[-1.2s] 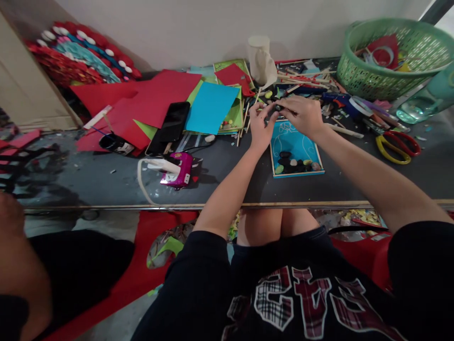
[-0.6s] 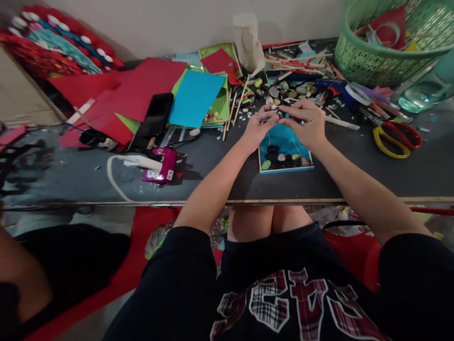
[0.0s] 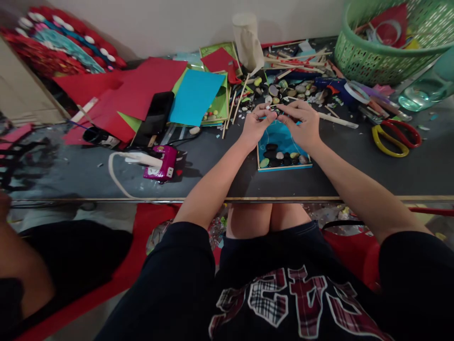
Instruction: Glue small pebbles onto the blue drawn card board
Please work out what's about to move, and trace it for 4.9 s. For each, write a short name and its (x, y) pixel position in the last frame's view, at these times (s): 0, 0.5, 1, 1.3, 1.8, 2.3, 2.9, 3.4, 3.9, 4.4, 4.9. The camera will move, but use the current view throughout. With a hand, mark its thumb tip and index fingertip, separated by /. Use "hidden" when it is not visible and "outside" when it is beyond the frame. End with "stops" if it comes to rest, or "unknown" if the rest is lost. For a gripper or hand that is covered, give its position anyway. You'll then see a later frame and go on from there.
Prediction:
small dark pebble: (277, 112) (279, 111) (279, 114) (279, 115) (277, 119) (277, 123) (278, 123) (280, 118) (277, 124) (279, 117) (281, 117)
left hand: (275, 113)/(271, 121) (282, 116)/(279, 109) (278, 117)/(274, 108) (278, 116)/(275, 110) (284, 121)/(276, 121) (287, 128)/(276, 125) (282, 123)/(274, 122) (280, 120)/(275, 117) (281, 126)/(276, 123) (280, 125)/(278, 112) (284, 126)/(275, 116)
right hand: (277, 117)/(273, 108) (282, 112)/(271, 111) (281, 113)/(271, 116) (281, 113)/(271, 114) (276, 119)/(272, 121) (275, 126)/(274, 128) (277, 123)/(272, 124) (278, 120)/(277, 124) (272, 126)/(273, 125) (275, 115)/(276, 122) (274, 115)/(278, 122)

